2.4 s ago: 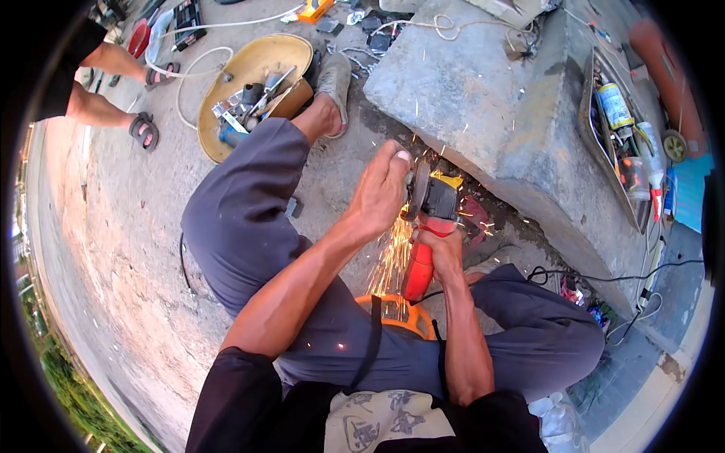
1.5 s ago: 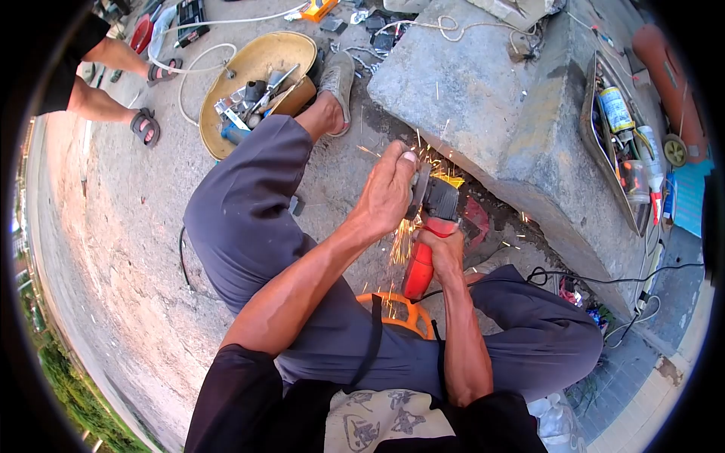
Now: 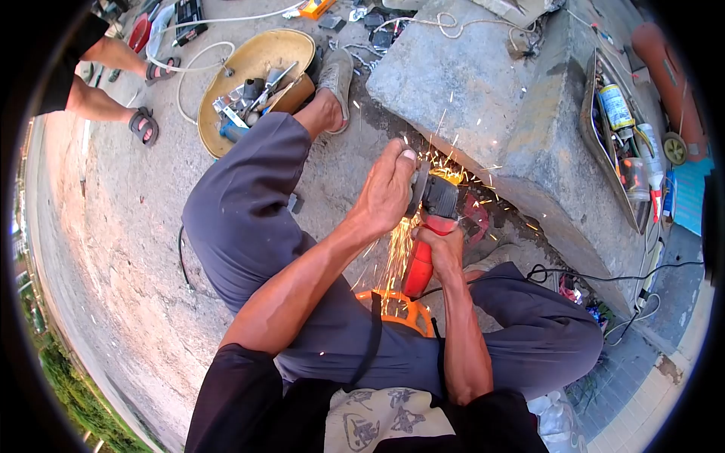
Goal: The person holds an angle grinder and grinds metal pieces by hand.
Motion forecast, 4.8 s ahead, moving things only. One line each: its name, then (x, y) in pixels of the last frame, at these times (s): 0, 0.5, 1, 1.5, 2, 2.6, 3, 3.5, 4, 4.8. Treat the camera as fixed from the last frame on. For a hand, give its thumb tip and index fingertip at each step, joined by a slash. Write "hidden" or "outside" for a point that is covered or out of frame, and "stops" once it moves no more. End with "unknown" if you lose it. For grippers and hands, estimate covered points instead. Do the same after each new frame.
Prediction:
dark metal shaft part: (412, 185) (412, 186) (411, 185) (412, 185) (412, 185) (403, 174) (382, 163) (399, 167) (406, 171) (412, 174)
left hand: (409, 152)/(413, 164) (408, 151)/(411, 163) (407, 152)/(412, 165) (408, 152)/(411, 163) (409, 152)/(411, 162) (393, 140)/(402, 153) (359, 119)/(374, 133) (384, 128)/(396, 145) (398, 141)/(407, 156) (404, 144)/(411, 155)

